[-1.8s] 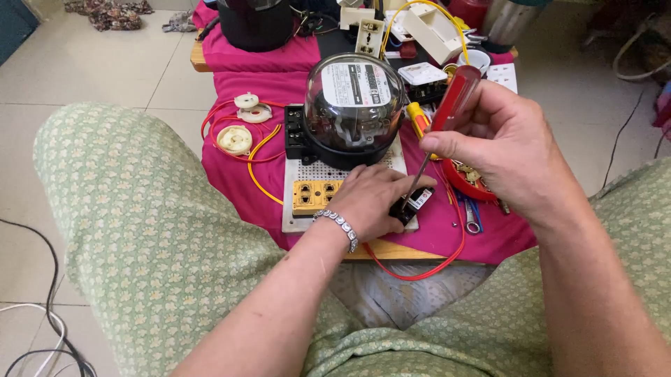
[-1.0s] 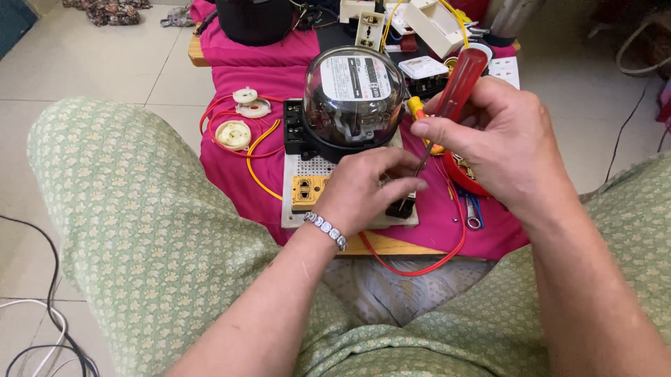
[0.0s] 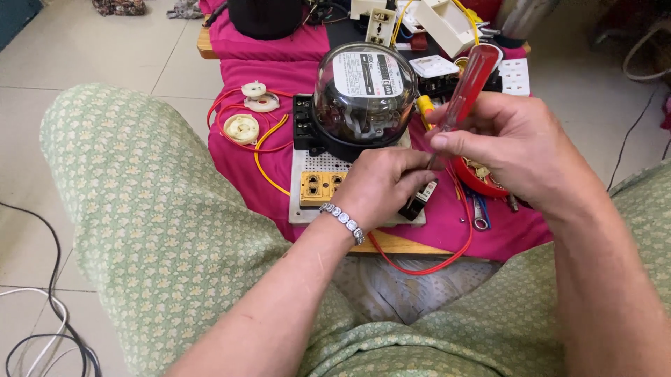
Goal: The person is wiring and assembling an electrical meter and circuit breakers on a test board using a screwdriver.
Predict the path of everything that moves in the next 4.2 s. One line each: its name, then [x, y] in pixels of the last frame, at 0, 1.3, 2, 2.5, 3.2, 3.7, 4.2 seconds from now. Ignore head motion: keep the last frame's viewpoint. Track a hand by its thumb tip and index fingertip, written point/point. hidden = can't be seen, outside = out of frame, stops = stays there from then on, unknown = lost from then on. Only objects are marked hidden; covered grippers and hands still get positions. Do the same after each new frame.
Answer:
red-handled screwdriver: [452, 119] [473, 125] [449, 128] [448, 126] [471, 131] [467, 130] [463, 128]
left hand: [427, 178]/[430, 170] [405, 219]/[410, 168] [407, 219]/[409, 167] [408, 221]/[408, 169] [404, 221]/[408, 167] [402, 222]/[407, 171] [408, 225]/[408, 171]
right hand: [442, 144]/[433, 122] [446, 123]/[462, 112] [443, 153]/[433, 127] [432, 140]/[449, 126] [441, 154]/[441, 107] [462, 126]/[448, 105] [423, 94]/[468, 114]

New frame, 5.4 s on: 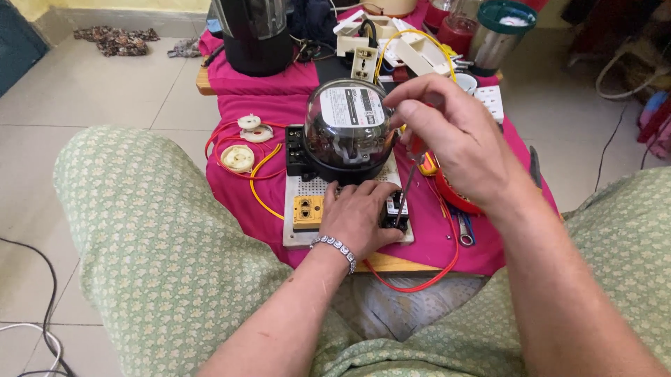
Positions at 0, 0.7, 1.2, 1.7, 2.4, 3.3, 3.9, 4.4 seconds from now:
red-handled screwdriver: [415, 160] [436, 151] [417, 151] [426, 155] [425, 159] [434, 155] [422, 155] [421, 156]
right hand: [412, 111]/[391, 103] [427, 82]/[419, 88] [399, 110]/[414, 112] [402, 97]/[422, 105] [388, 114]/[405, 111] [412, 94]/[434, 102] [398, 111]/[406, 104] [400, 89]/[393, 98]

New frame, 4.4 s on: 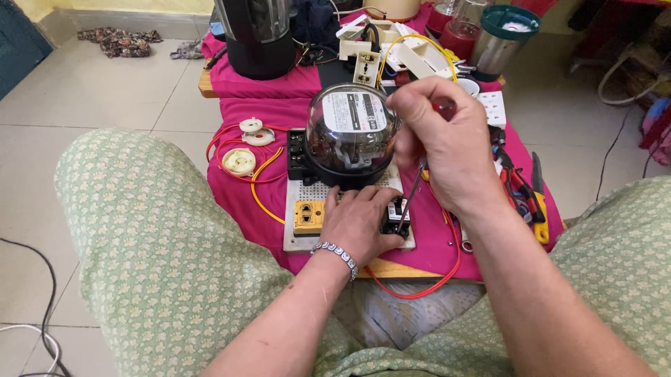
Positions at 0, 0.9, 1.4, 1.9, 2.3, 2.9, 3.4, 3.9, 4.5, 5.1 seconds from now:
red-handled screwdriver: [424, 162] [426, 163] [434, 165] [424, 159] [425, 161] [406, 157] [421, 166] [414, 162] [427, 163] [401, 161]
right hand: [403, 96]/[396, 104] [392, 113]/[409, 116] [416, 119]/[391, 124] [447, 96]/[394, 87] [397, 120]/[430, 130] [421, 99]/[374, 97] [386, 107]/[406, 119] [438, 81]/[398, 80] [400, 103]/[435, 117] [398, 104]/[371, 94]

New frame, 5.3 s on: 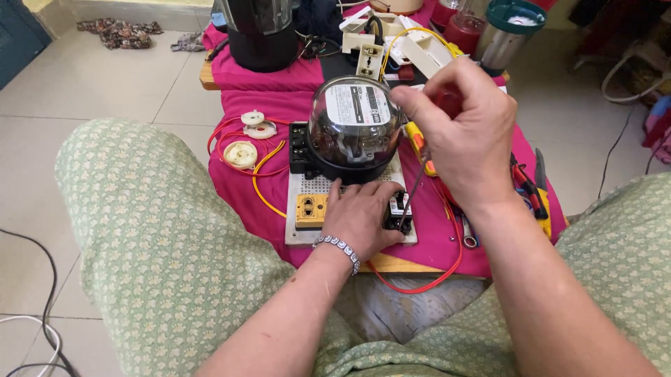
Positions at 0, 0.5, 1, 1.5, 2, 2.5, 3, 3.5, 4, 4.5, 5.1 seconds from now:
red-handled screwdriver: [428, 154] [419, 150] [438, 157] [421, 151] [447, 155] [425, 152] [440, 154] [449, 153] [451, 150] [441, 151] [442, 155]
right hand: [402, 93]/[429, 107] [405, 94]/[396, 61] [438, 68]/[429, 76] [402, 96]/[393, 76] [452, 64]/[443, 49] [406, 98]/[413, 105] [444, 68]/[419, 86] [424, 115]/[457, 125] [432, 109]/[439, 115] [410, 114]/[423, 124] [428, 129]/[427, 105]

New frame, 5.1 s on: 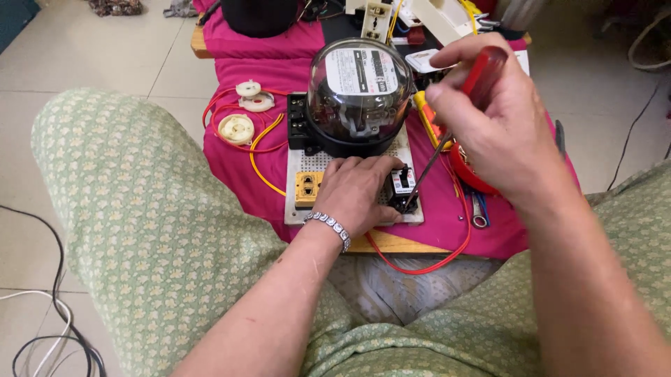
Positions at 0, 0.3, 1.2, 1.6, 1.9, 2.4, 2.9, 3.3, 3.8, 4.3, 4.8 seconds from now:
red-handled screwdriver: [452, 126] [458, 129] [483, 108] [489, 105] [457, 151] [425, 187] stops
left hand: [391, 217]/[397, 165] [395, 225]/[399, 164] [396, 219]/[390, 167] [410, 223]/[386, 155] [407, 218]/[385, 161] [398, 221]/[384, 159] stops
right hand: [439, 95]/[439, 66] [434, 130]/[433, 116] [456, 72]/[455, 62] [473, 94]/[467, 87] [451, 166]/[444, 153] [452, 220]/[419, 191] [433, 183]/[418, 162] [418, 189]/[401, 173] [413, 183]/[408, 172] stops

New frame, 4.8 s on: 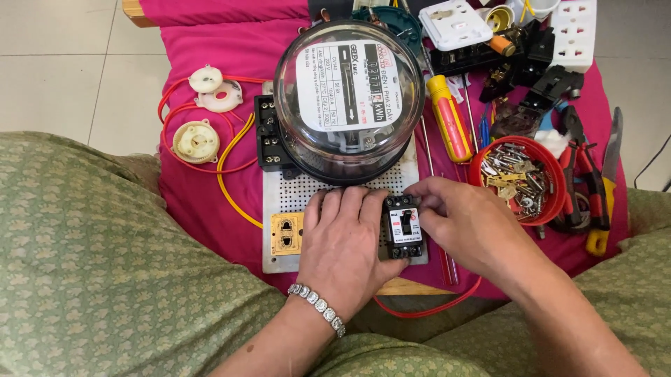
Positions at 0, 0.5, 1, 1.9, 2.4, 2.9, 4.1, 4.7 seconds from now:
right hand: [424, 217]/[414, 200] [432, 220]/[419, 200] [433, 219]/[422, 202] [431, 215]/[417, 203] [573, 194]/[568, 190] [552, 195]/[543, 189] [555, 190]/[565, 193] [530, 190]/[531, 197]

